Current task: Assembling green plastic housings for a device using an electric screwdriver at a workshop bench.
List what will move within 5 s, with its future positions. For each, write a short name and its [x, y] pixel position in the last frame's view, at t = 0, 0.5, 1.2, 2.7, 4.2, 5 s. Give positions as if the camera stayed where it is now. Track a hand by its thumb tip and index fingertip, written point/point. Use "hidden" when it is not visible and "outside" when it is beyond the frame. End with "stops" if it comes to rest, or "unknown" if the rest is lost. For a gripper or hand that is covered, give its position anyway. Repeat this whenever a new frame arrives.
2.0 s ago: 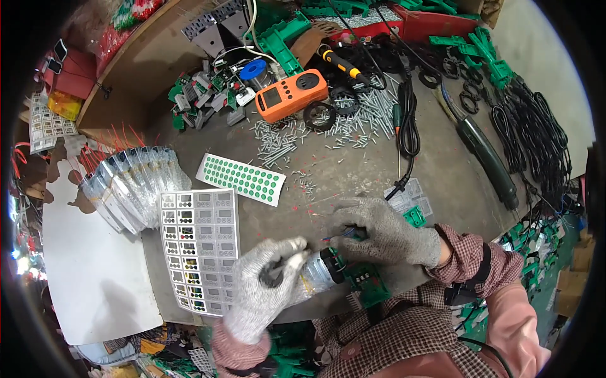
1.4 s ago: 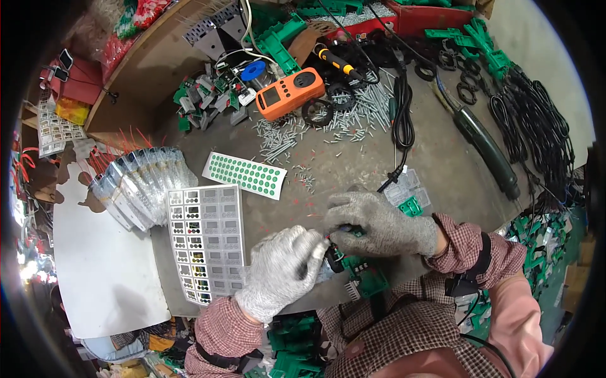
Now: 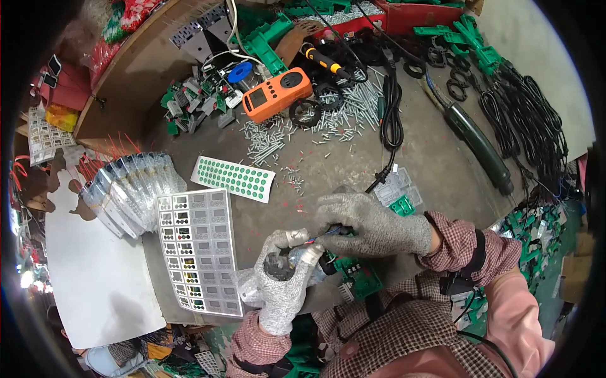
green plastic housing with wrapped metal nozzle: [347, 266] [346, 245] [354, 252] [365, 263] [365, 262] [367, 257]
dark green electric screwdriver: [478, 146] [478, 146] [478, 146] [390, 289] [402, 303] [425, 311]
left hand: [320, 248]/[302, 236] [345, 277]/[351, 261] [338, 271]/[334, 235] [346, 263]/[366, 218] [350, 265]/[371, 216] [355, 261]/[381, 214]
right hand: [322, 246]/[320, 234] [365, 244]/[352, 221] [359, 269]/[356, 258] [455, 307]/[393, 283] [414, 351]/[381, 299] [412, 335]/[389, 301]

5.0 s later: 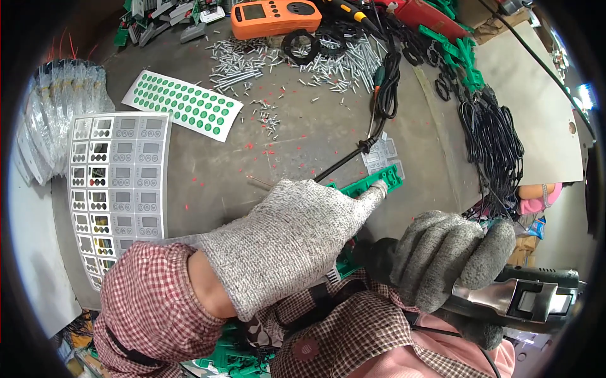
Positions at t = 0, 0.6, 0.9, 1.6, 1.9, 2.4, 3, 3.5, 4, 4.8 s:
green plastic housing with wrapped metal nozzle: [348, 232] [349, 232] [343, 237] [357, 232] [365, 234] [365, 231] [355, 232] [355, 233] [351, 231] [338, 240]
dark green electric screwdriver: [473, 286] [474, 276] [472, 279] [481, 199] [431, 216] [484, 202] [495, 208] [491, 252] [498, 279] [353, 178]
left hand: [340, 235]/[380, 181] [330, 247]/[386, 182] [331, 247]/[384, 186] [327, 236]/[362, 188] [342, 227]/[339, 213] [340, 226]/[352, 213] [319, 237]/[333, 223] [323, 236]/[339, 221] [337, 242]/[351, 217] [264, 143]/[271, 161]
right hand: [461, 315]/[444, 280] [467, 268]/[462, 280] [516, 264]/[483, 277] [514, 230]/[469, 165] [451, 221]/[405, 182] [496, 204]/[475, 163] [511, 210]/[493, 163] [525, 280]/[510, 210] [525, 260]/[482, 173] [369, 205]/[331, 193]

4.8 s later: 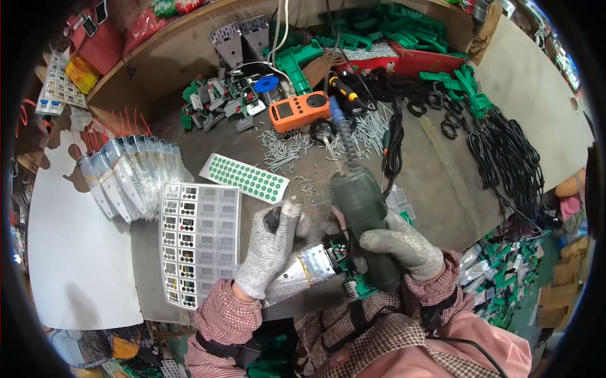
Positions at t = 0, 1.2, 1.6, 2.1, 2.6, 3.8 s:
green plastic housing with wrapped metal nozzle: [346, 260] [362, 256] stops
dark green electric screwdriver: [365, 222] [481, 208] [477, 210] [481, 228] [450, 263] [437, 270]
left hand: [301, 206]/[309, 217] [344, 268]/[349, 260] [346, 268]/[349, 261] [350, 266]/[350, 262] [349, 264]/[350, 260] [352, 264]/[352, 255]
right hand: [359, 236]/[343, 233] [465, 211]/[467, 185] [477, 213]/[466, 173] [501, 237]/[477, 183] [485, 292]/[457, 215] [447, 324]/[430, 255]

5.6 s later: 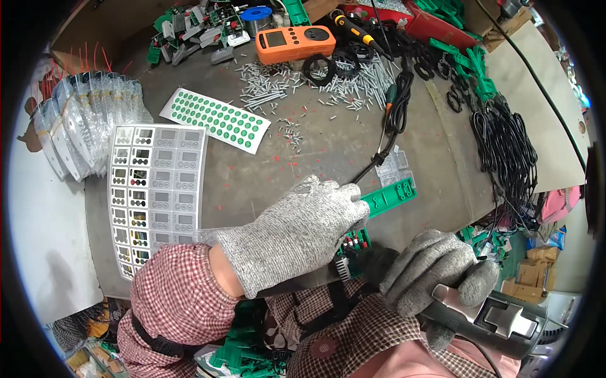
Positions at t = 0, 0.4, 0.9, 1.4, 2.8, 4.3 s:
green plastic housing with wrapped metal nozzle: [355, 234] [356, 227] [352, 226] [347, 224] [355, 227] [350, 231]
dark green electric screwdriver: [464, 304] [501, 178] [408, 108] [464, 139] [507, 198] [473, 250]
left hand: [343, 233]/[353, 226] [336, 249]/[352, 219] [334, 253]/[338, 216] [322, 182]/[311, 171] [351, 275]/[369, 204] [333, 276]/[365, 178]
right hand: [440, 339]/[449, 306] [501, 196]/[475, 144] [370, 110]/[369, 86] [466, 141]/[454, 82] [512, 224]/[511, 147] [383, 247]/[374, 221]

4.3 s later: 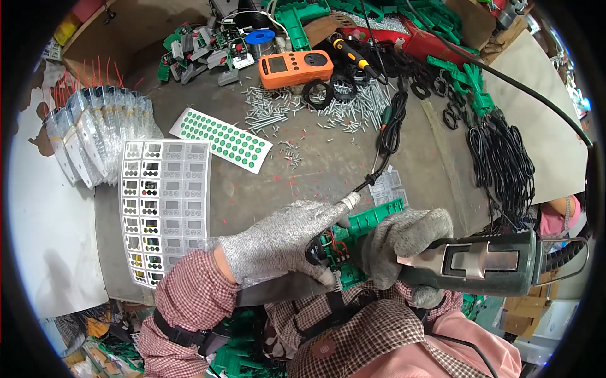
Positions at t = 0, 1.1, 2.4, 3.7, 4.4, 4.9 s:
green plastic housing with wrapped metal nozzle: [341, 244] [349, 250] [322, 244] [347, 210] [344, 206] [344, 206]
dark green electric screwdriver: [459, 263] [451, 152] [464, 169] stops
sheet of grey panel labels: [165, 208] [165, 208] [179, 130] [188, 172] stops
left hand: [327, 285]/[357, 196] [299, 264]/[310, 232] [147, 205]/[148, 180] [318, 275]/[297, 215] [319, 275]/[293, 218] [317, 271]/[311, 222]
right hand: [372, 259]/[365, 235] [457, 178]/[469, 147] [169, 205]/[131, 194] [376, 216]/[376, 213] [364, 223]/[367, 218] [362, 223]/[366, 218]

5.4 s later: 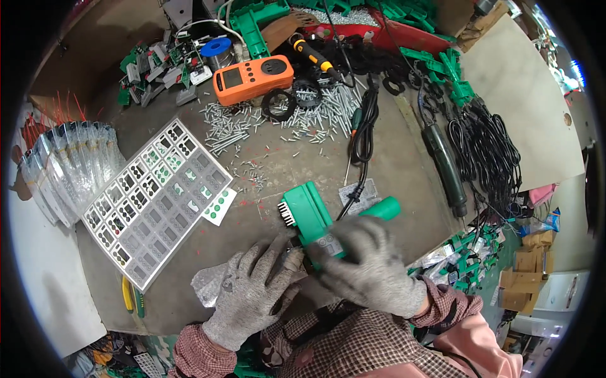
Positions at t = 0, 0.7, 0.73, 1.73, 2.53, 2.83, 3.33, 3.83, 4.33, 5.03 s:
green plastic housing with wrapped metal nozzle: [315, 230] [314, 231] [314, 230] [331, 265] [316, 257] [317, 256] [318, 258] [316, 256] [312, 257] [308, 259]
bundled black power cord: [364, 138] [364, 138] [364, 138] [362, 132] [410, 160] stops
small screwdriver with green and orange handle: [353, 132] [353, 132] [353, 132] hidden [348, 146] [358, 229] [335, 220] [362, 242] [346, 256] [346, 251]
left hand: [296, 287]/[299, 250] [290, 289]/[295, 249] [290, 288]/[295, 248] [298, 300]/[295, 268] [310, 305]/[292, 224] [313, 305]/[292, 226] [312, 309]/[302, 233] [316, 306]/[310, 229] [322, 300]/[293, 213] [322, 301]/[293, 213]
right hand: [334, 276]/[318, 254] [348, 262]/[331, 239] [348, 261]/[331, 239] [359, 192]/[337, 179] [366, 144]/[357, 131] [373, 234]/[360, 220] [347, 231]/[336, 211] [371, 251]/[363, 237] [368, 261]/[348, 255] [364, 265]/[342, 250]

